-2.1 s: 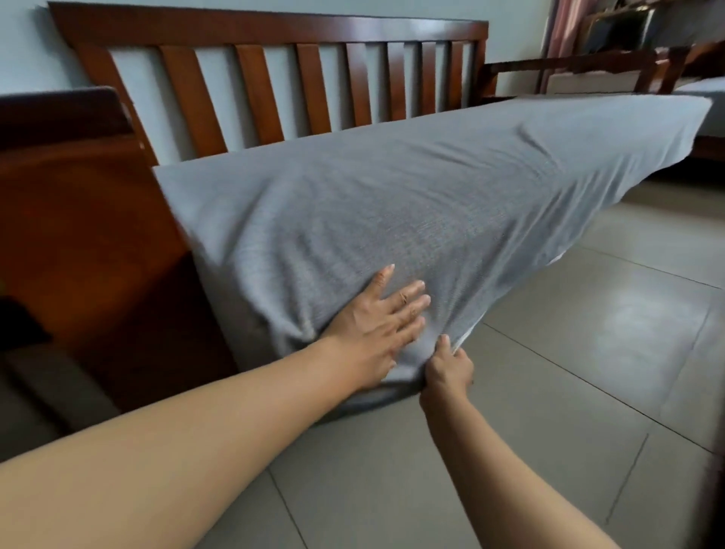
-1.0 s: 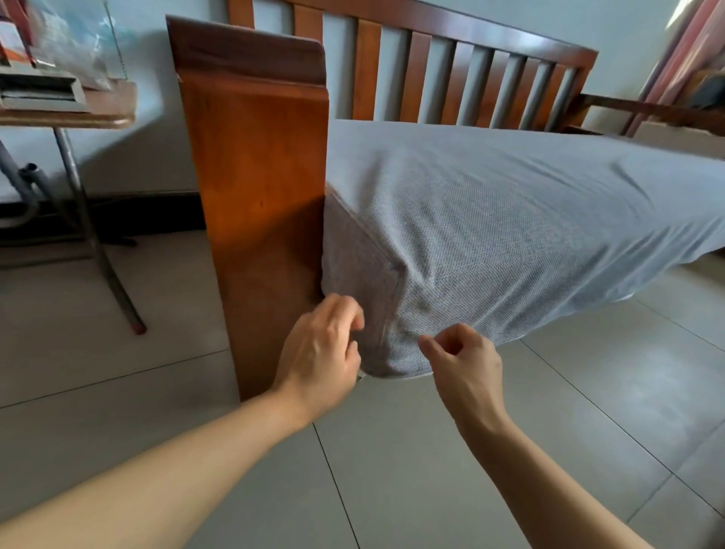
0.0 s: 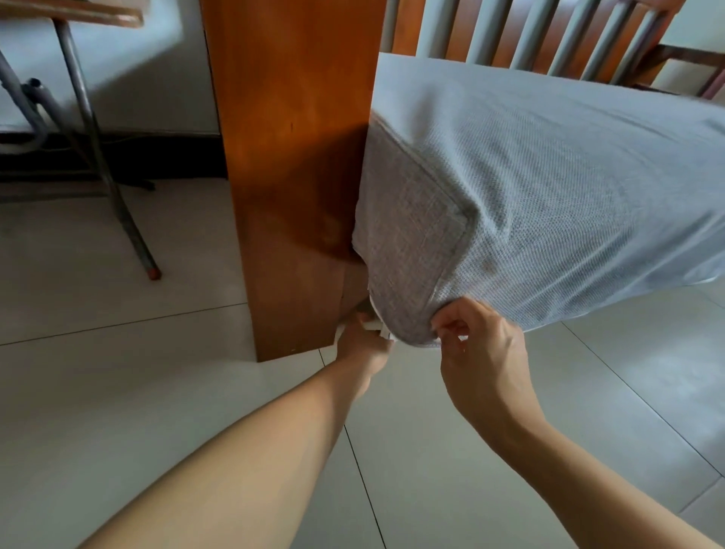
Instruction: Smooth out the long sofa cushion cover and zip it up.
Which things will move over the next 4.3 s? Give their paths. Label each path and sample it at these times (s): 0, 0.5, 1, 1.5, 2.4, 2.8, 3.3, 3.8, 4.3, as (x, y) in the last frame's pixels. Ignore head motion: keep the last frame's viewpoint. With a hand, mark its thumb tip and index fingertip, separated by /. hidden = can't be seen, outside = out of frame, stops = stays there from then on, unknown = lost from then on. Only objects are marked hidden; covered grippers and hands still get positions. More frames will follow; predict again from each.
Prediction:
long grey sofa cushion cover: (521, 187) (532, 187) (529, 185) (525, 189) (518, 192) (515, 191) (522, 195) (556, 201) (553, 198)
left hand: (397, 337)/(382, 323) (402, 347)/(408, 347) (406, 351)/(414, 347) (405, 326)/(408, 326) (398, 339)/(402, 331) (369, 284)/(369, 269) (384, 328)/(387, 343) (394, 316)/(406, 328) (401, 338)/(406, 338)
right hand: (450, 328)/(431, 327) (429, 382)/(423, 345) (431, 355)/(427, 356) (436, 362)/(431, 362) (423, 331)/(413, 335) (429, 338)/(414, 340) (435, 328)/(411, 330) (439, 350)/(443, 360) (415, 359)/(427, 366)

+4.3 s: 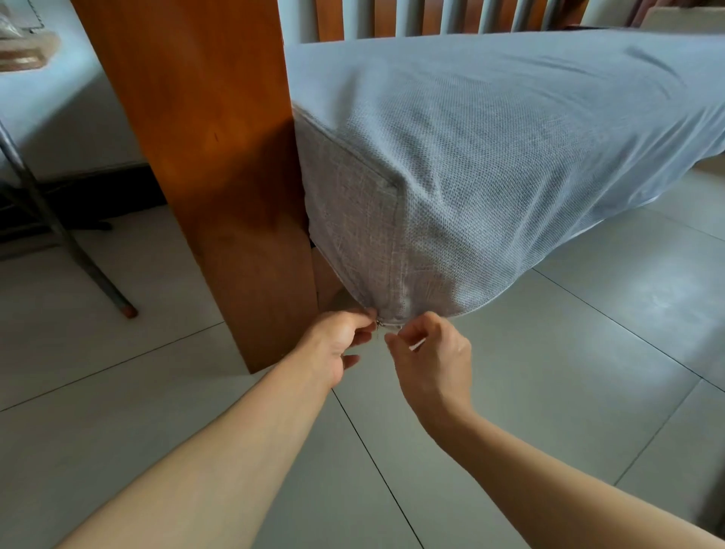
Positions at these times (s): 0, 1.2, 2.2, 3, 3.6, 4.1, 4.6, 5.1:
long grey sofa cushion cover: (481, 153) (509, 146) (534, 127) (510, 73) (580, 28) (604, 29) (648, 38) (647, 57)
left hand: (375, 317)/(378, 316) (426, 312)/(409, 312) (414, 304)/(418, 313) (557, 176)/(579, 104) (591, 127)/(622, 107) (660, 84)/(670, 68) outside outside
right hand: (390, 334)/(402, 338) (447, 319)/(455, 341) (493, 288)/(521, 265) (559, 181)/(596, 125) (639, 138)/(621, 120) (675, 92)/(699, 84) outside (714, 142)/(686, 161)

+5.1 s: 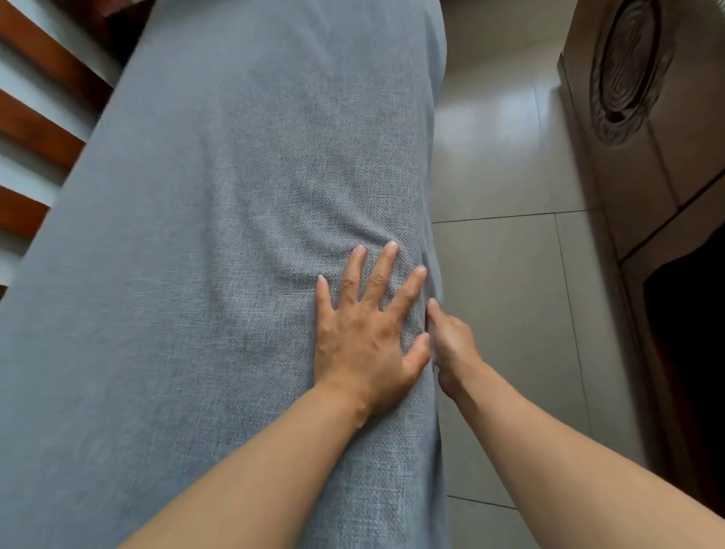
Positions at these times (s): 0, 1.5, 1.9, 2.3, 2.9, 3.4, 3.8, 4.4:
long grey sofa cushion cover: (244, 283) (166, 343) (147, 343) (123, 351) (75, 504) outside outside outside
left hand: (426, 335)/(416, 269) (400, 411)/(329, 322) (333, 404)/(267, 317) (314, 399)/(240, 316) outside/(286, 505) outside outside outside
right hand: (423, 298)/(414, 315) (386, 314)/(406, 301) (318, 312)/(340, 301) (290, 316)/(315, 295) outside/(319, 487) outside outside outside

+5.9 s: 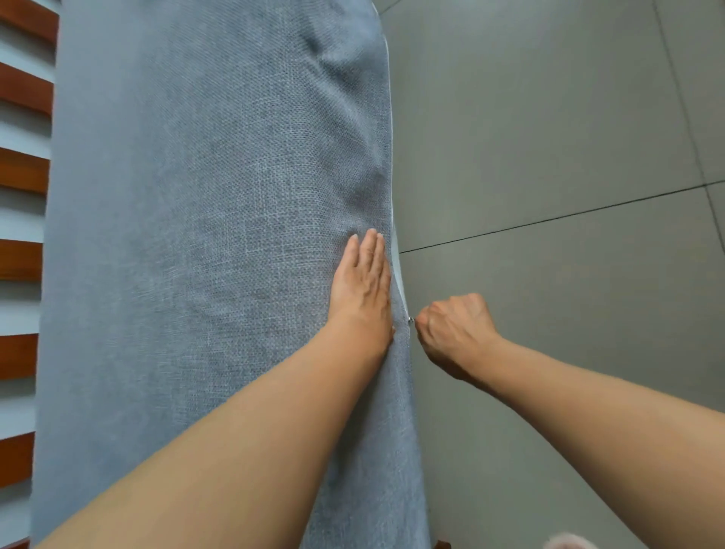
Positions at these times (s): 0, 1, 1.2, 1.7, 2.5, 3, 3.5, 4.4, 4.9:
long grey sofa cushion cover: (215, 215) outside outside outside outside outside outside outside outside
left hand: (399, 308)/(392, 237) (372, 58)/outside outside outside outside outside outside outside outside
right hand: (423, 309)/(427, 327) (398, 106)/(402, 129) (388, 54)/(393, 81) outside outside outside outside outside outside

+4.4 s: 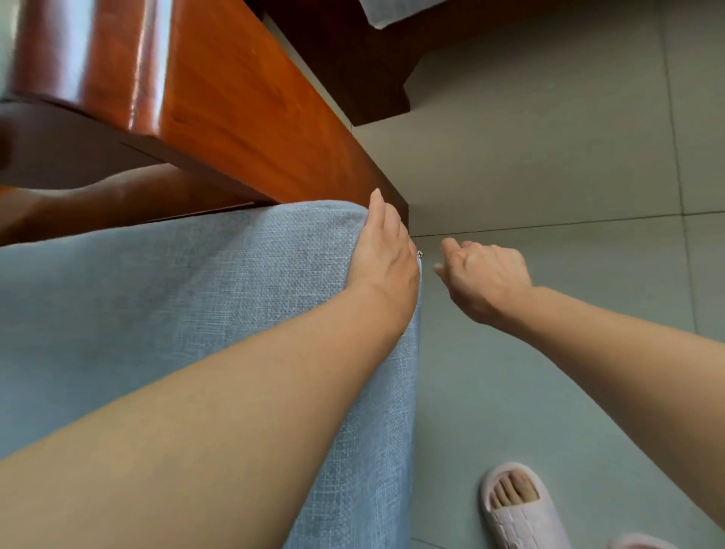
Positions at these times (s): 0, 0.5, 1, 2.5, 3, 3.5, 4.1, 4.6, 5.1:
long grey sofa cushion cover: (227, 300) (45, 461) (18, 526) outside (133, 543) (314, 473) (326, 475) (337, 479) (397, 496)
left hand: (412, 266)/(402, 222) (298, 319)/(229, 237) (258, 364)/(165, 355) (261, 360)/(184, 365) (316, 347)/(240, 348) (357, 302)/(305, 327) (400, 284)/(403, 281) (410, 278)/(416, 274) (453, 285)/(460, 280)
right hand: (438, 254)/(453, 253) (391, 272)/(346, 245) (277, 351)/(159, 328) (288, 348)/(172, 327) (315, 314)/(250, 315) (363, 250)/(314, 268) (423, 266)/(404, 243) (431, 261)/(425, 252) (469, 259)/(484, 248)

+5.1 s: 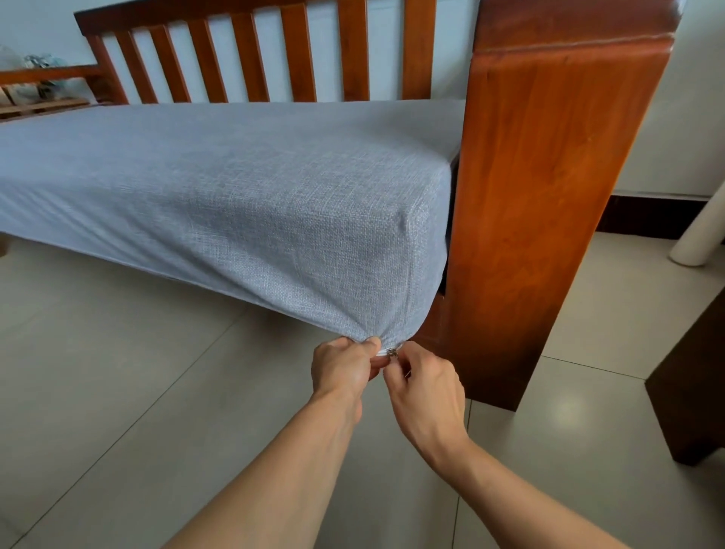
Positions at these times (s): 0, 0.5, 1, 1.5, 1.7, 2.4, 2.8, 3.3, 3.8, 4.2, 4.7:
long grey sofa cushion cover: (244, 198) (243, 205) (249, 200) (264, 201) (268, 199) (264, 202) (260, 201) (269, 194) (260, 188) (257, 195) (265, 199)
left hand: (377, 345)/(378, 349) (368, 354)/(368, 361) (371, 348)/(370, 353) (404, 355)/(396, 356) (400, 356)/(394, 360) (390, 360)/(386, 363) (403, 326)/(348, 312) (424, 309)/(335, 267) (433, 272)/(406, 206) (385, 326)/(346, 339) (382, 340)/(390, 340)
right hand: (394, 357)/(401, 377) (401, 379)/(410, 396) (412, 343)/(425, 364) (408, 382)/(419, 400) (408, 384)/(422, 398) (431, 330)/(434, 351) (432, 336)/(430, 352) (435, 313)/(440, 332) (439, 311)/(440, 328) (442, 313)/(440, 330) (441, 321)/(442, 336)

